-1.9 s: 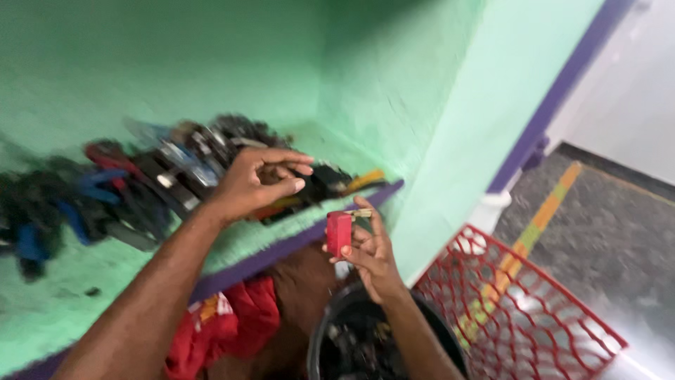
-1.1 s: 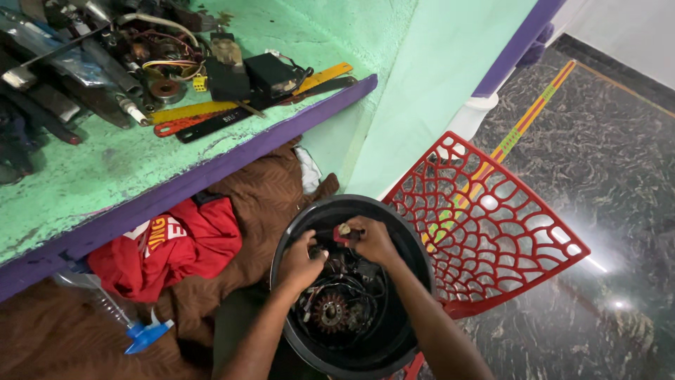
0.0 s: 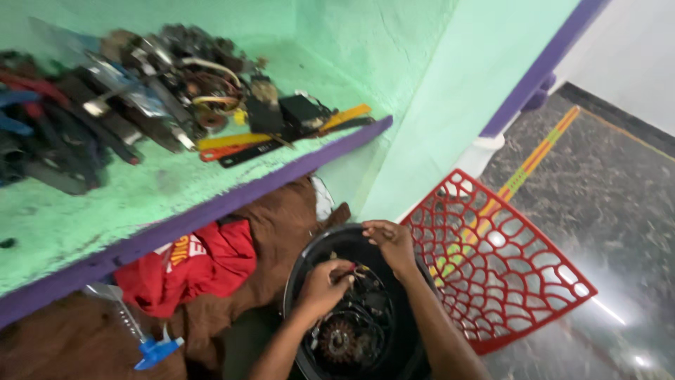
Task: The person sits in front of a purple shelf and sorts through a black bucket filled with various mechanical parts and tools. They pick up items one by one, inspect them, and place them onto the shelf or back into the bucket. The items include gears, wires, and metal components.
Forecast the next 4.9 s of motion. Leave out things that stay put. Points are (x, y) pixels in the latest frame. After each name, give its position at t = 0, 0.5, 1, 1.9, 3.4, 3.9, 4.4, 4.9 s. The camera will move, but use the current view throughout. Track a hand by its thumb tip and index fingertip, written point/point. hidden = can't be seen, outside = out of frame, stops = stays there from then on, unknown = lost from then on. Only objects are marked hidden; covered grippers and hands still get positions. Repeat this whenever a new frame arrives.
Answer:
silver carburetor: (185, 42) (185, 42) (185, 42) (179, 35) (153, 44) (170, 55) (301, 157) (345, 222)
left hand: (352, 277)/(353, 265) (321, 176)/(323, 167) outside/(75, 3) (83, 27)/outside (169, 86)/(131, 31) (199, 100)/(190, 66) (321, 190)/(306, 162) (355, 244)/(350, 234)
right hand: (370, 230)/(365, 225) (338, 184)/(330, 173) (193, 51)/(178, 37) (166, 35)/(191, 14) outside/(186, 25) (228, 83)/(215, 49) (340, 173)/(335, 153) (361, 263)/(368, 204)

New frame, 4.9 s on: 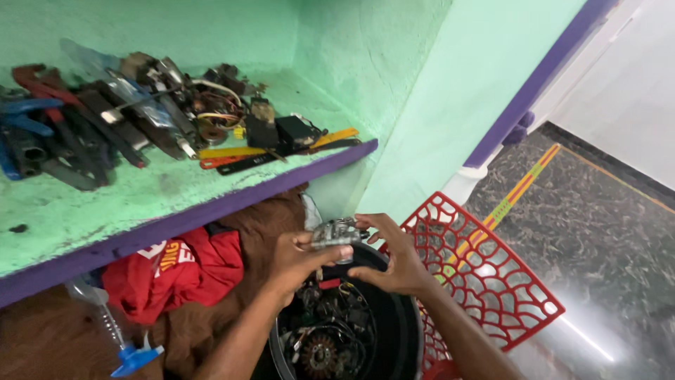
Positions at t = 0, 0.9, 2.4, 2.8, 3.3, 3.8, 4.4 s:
silver carburetor: (336, 234) (342, 271) hidden hidden hidden hidden hidden
metal lever arm with socket end: (169, 72) (169, 72) (169, 72) (169, 72) (169, 72) (169, 72) (148, 79)
left hand: (345, 253)/(341, 246) (299, 253)/(309, 268) (297, 268)/(302, 270) (310, 277)/(305, 247) (276, 195)/(263, 183) (77, 65)/(66, 58) (129, 119)/(108, 97)
right hand: (351, 272)/(357, 217) (339, 289)/(344, 256) (323, 270)/(328, 264) (341, 255)/(341, 250) (295, 195)/(292, 189) (181, 95)/(182, 85) (152, 68)/(171, 47)

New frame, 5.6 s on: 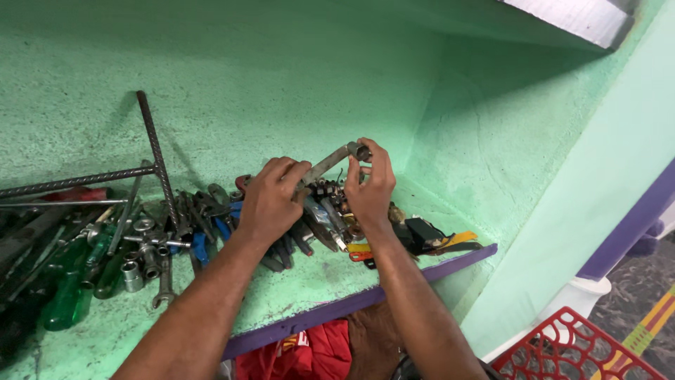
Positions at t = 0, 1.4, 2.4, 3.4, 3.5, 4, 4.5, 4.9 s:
metal lever arm with socket end: (332, 161) (448, 323) outside outside outside stops
left hand: (304, 193)/(308, 167) (457, 358)/(438, 339) outside outside outside (453, 353)/(451, 346) (346, 189)/(356, 172) (326, 193)/(331, 179)
right hand: (354, 156)/(361, 139) (464, 322)/(464, 297) outside (448, 378)/outside (459, 371)/(449, 375) (468, 329)/(452, 327) (414, 230)/(412, 207) (372, 234)/(359, 179)

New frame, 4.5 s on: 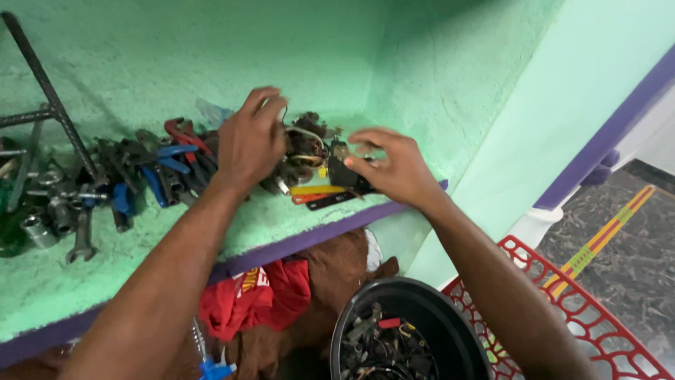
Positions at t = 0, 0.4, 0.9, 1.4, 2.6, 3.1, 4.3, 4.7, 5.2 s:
stator coil with cream cable and yellow connector: (304, 147) (303, 147) (300, 146) (302, 136) (308, 119) (326, 134) (405, 328) (410, 342) (398, 349)
left hand: (276, 122)/(284, 101) (259, 129)/(263, 114) (261, 135)/(266, 120) (261, 133)/(266, 119) (303, 133)/(302, 109) (314, 140)/(309, 117) (397, 330)/(388, 323) (388, 342)/(378, 322) (356, 320)/(374, 318)
right hand: (348, 165)/(349, 142) (316, 175)/(302, 117) (307, 173)/(294, 126) (312, 154)/(293, 113) (317, 142)/(306, 78) (346, 186)/(369, 94) (420, 330)/(420, 317) (421, 332)/(424, 327) (418, 329)/(423, 313)

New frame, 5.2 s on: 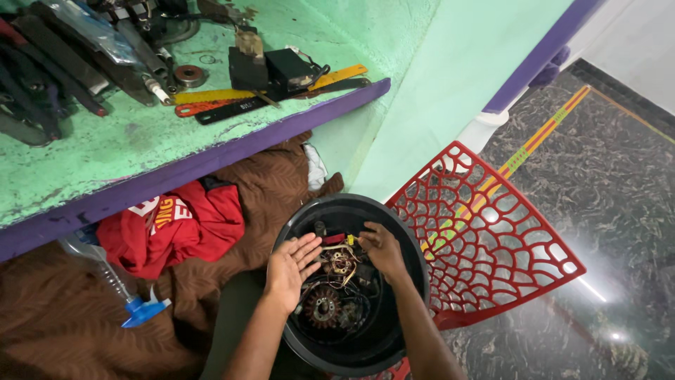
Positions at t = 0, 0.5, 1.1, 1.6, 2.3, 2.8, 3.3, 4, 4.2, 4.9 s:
ring stator with copper coils and black cable: hidden hidden (164, 6) (164, 6) (164, 6) (164, 6) outside outside outside outside
left hand: (293, 240)/(313, 236) (299, 238)/(318, 242) (305, 222)/(317, 220) (270, 84)/(274, 53) outside outside outside outside outside outside
right hand: (361, 241)/(367, 225) (350, 269)/(343, 258) (376, 220)/(368, 212) (333, 131)/(325, 120) (128, 174)/(112, 142) outside (132, 21)/outside outside outside outside

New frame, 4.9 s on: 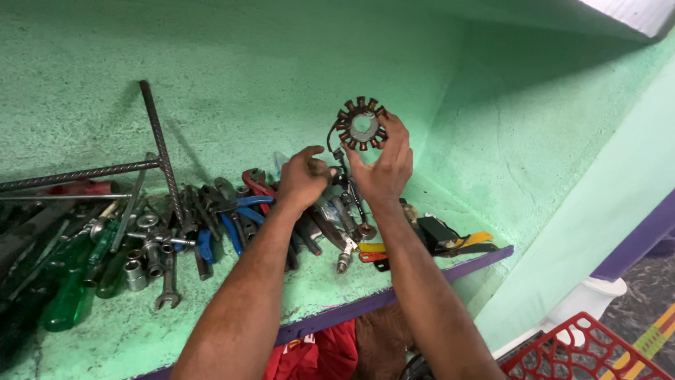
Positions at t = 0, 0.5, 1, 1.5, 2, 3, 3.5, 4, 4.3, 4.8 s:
ring stator with copper coils and black cable: (362, 123) (359, 123) (360, 130) (367, 151) (433, 245) (462, 339) (466, 366) outside outside outside
left hand: (333, 173)/(321, 149) (349, 175)/(349, 155) (322, 147)/(320, 132) (330, 143)/(342, 143) (433, 258)/(426, 244) (461, 352)/(452, 339) (465, 375)/(457, 360) outside outside outside
right hand: (346, 144)/(381, 116) (340, 147)/(383, 115) (336, 155)/(381, 118) (350, 181)/(383, 132) (451, 278)/(456, 218) (555, 377)/(507, 341) outside/(478, 355) outside outside outside

